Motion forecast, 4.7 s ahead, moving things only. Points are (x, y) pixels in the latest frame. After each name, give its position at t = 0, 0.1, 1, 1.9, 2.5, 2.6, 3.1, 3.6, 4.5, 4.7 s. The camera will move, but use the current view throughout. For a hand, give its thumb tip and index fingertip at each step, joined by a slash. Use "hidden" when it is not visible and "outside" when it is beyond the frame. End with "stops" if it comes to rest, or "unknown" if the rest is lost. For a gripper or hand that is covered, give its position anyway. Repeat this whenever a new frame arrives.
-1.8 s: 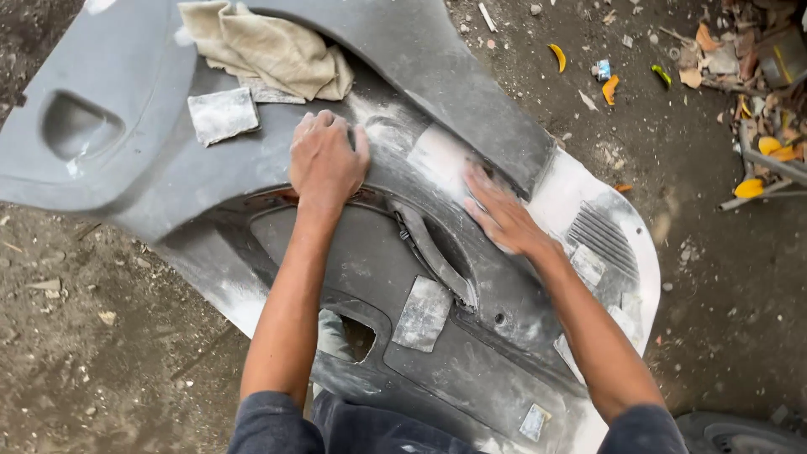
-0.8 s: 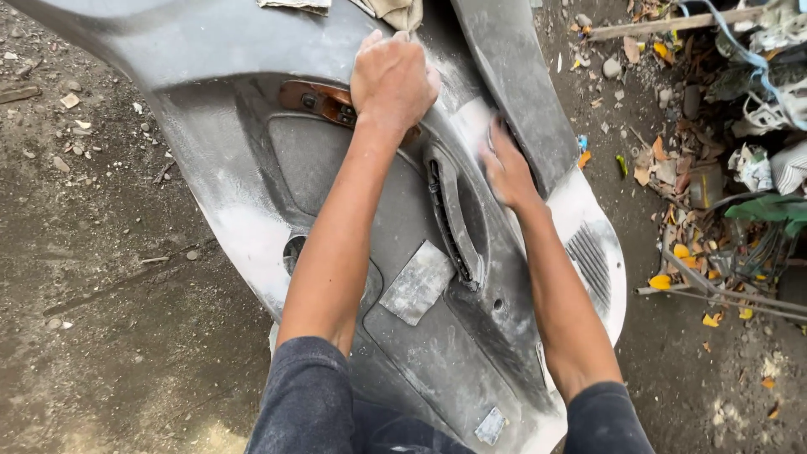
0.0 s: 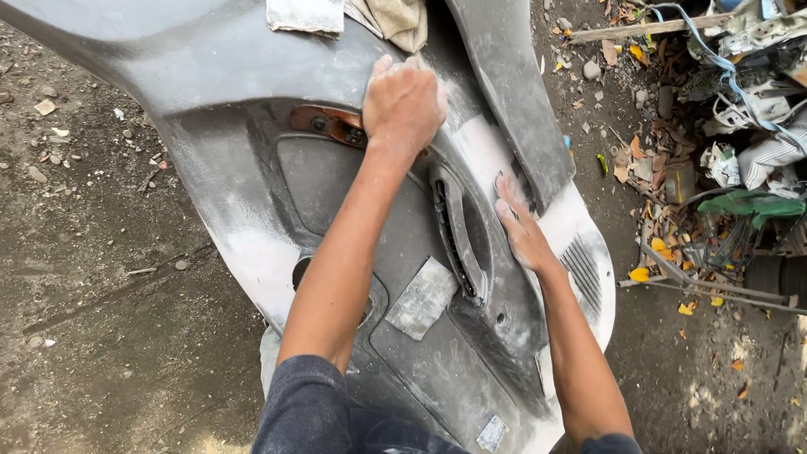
small folded piece of sandpaper: (506, 189) (503, 177) (498, 162) (504, 195) (490, 160) (491, 152) (504, 199) (496, 177) (528, 183) (498, 190)
left hand: (434, 85)/(415, 98) (439, 94)/(420, 105) (426, 78)/(408, 106) (425, 82)/(407, 98) (426, 87)/(408, 100) (421, 80)/(402, 95) (412, 82)/(412, 100) (417, 94)/(416, 100) (435, 87)/(415, 95) (428, 86)/(414, 105)
right hand: (500, 200)/(506, 174) (495, 180)/(499, 157) (489, 176)/(501, 146) (499, 204)/(504, 173) (481, 171)/(492, 139) (485, 171)/(494, 138) (499, 213)/(496, 180) (487, 187)/(494, 159) (533, 195)/(537, 179) (500, 200)/(494, 180)

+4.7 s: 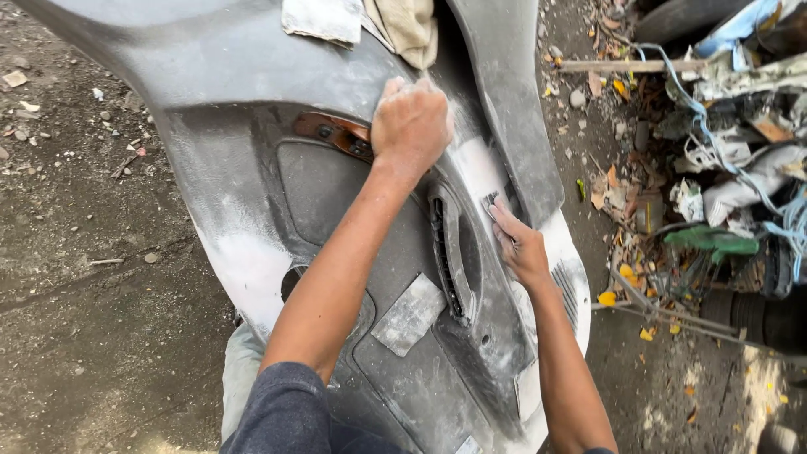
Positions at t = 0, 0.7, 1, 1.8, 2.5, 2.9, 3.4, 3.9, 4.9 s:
small folded piece of sandpaper: (493, 211) (496, 199) (490, 180) (487, 200) (487, 190) (489, 179) (489, 160) (489, 211) (489, 234)
left hand: (440, 104)/(423, 121) (437, 105)/(420, 107) stops
right hand: (494, 220)/(490, 200) (485, 212)/(495, 182) (486, 205)/(500, 179) (494, 210)/(497, 184) (486, 202)/(491, 174) (485, 179)/(492, 160) (489, 176)/(494, 158) (491, 215)/(496, 189) (491, 245)/(496, 242)

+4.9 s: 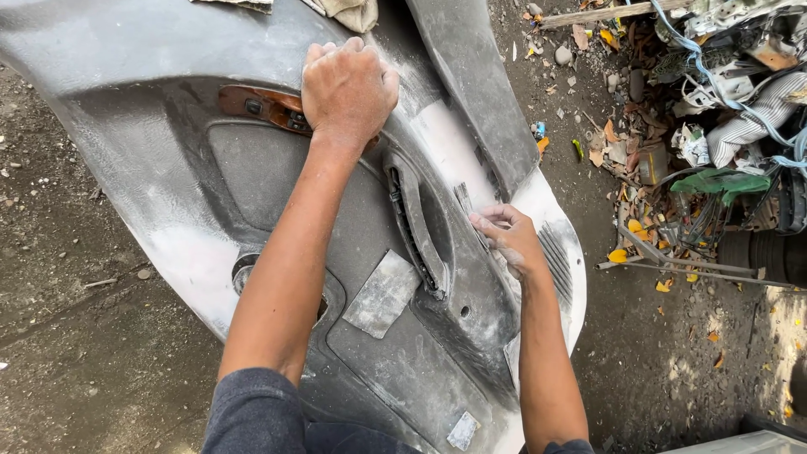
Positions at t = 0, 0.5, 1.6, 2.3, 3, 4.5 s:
small folded piece of sandpaper: (469, 209) (480, 179) (456, 136) (504, 176) (449, 144) (432, 139)
left hand: (379, 65)/(364, 81) (379, 60)/(362, 76) (397, 63)/(366, 68) (385, 62)/(365, 73) (387, 65)/(366, 73) (361, 62)/(349, 76)
right hand: (472, 220)/(478, 216) (487, 192)/(480, 169) (455, 159)/(461, 121) (499, 193)/(509, 180) (442, 154)/(449, 123) (425, 154)/(439, 120)

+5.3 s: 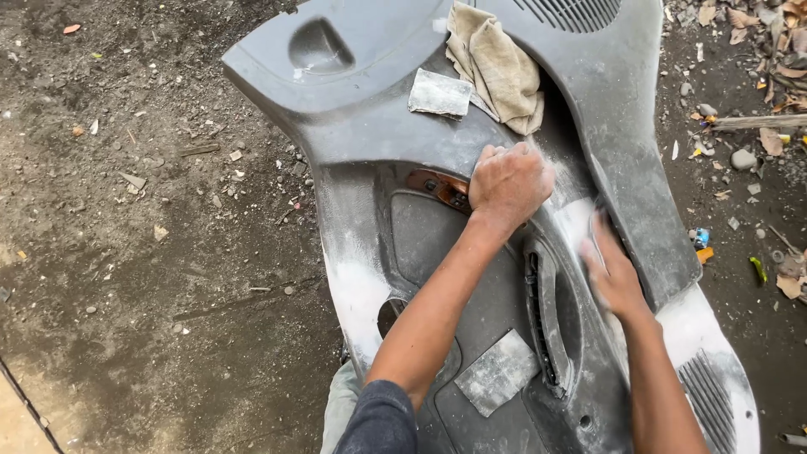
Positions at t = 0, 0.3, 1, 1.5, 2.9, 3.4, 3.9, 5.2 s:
small folded piece of sandpaper: (595, 236) (594, 238) (603, 286) (602, 261) (644, 300) (581, 255) (580, 287) (595, 238)
left hand: (547, 170)/(529, 175) (548, 171)/(530, 179) (554, 174)/(533, 182) (556, 182)/(533, 192) (643, 304)/(649, 275) (571, 266)/(603, 264) (556, 275)/(604, 282) (584, 242)/(626, 247)
right hand: (587, 250)/(599, 215) (582, 247)/(598, 218) (594, 294)/(604, 264) (591, 274)/(607, 245) (621, 332)/(620, 322) (653, 412)/(645, 426) (642, 411)/(633, 426) (654, 396)/(642, 416)

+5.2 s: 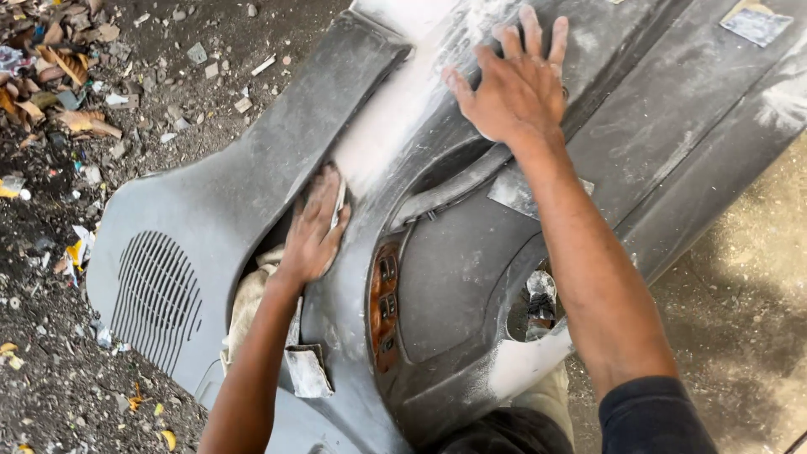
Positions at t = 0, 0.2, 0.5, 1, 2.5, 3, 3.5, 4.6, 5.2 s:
small folded piece of sandpaper: (338, 199) (365, 138) (361, 154) (386, 133) (363, 147) (343, 188) (376, 141) (367, 150) (365, 156)
left hand: (347, 206)/(331, 167) (375, 154)/(351, 120) (366, 158)/(353, 123) (392, 149)/(385, 111) (371, 160)/(351, 134) (353, 196)/(331, 162) (388, 148)/(365, 116) (378, 154)/(361, 119) (372, 158)/(359, 123)

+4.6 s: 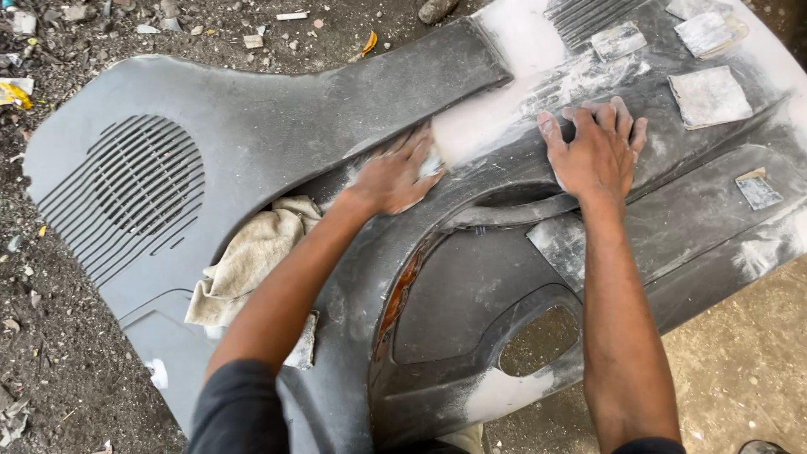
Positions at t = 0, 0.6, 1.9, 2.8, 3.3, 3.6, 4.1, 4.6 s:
small folded piece of sandpaper: (430, 161) (427, 167) (422, 156) (408, 180) (445, 140) (450, 160) (471, 151) (444, 182)
left hand: (444, 172)/(430, 128) (439, 174)/(428, 132) (440, 166)/(412, 124) (429, 196)/(402, 150) (460, 148)/(429, 123) (466, 171)/(444, 128) (482, 163)/(471, 123) (453, 197)/(455, 160)
right hand: (544, 119)/(569, 114) (550, 116)/(574, 116) (565, 106)/(584, 102) (569, 111)/(590, 105) (568, 108)/(589, 106) (575, 112)/(591, 108) stops

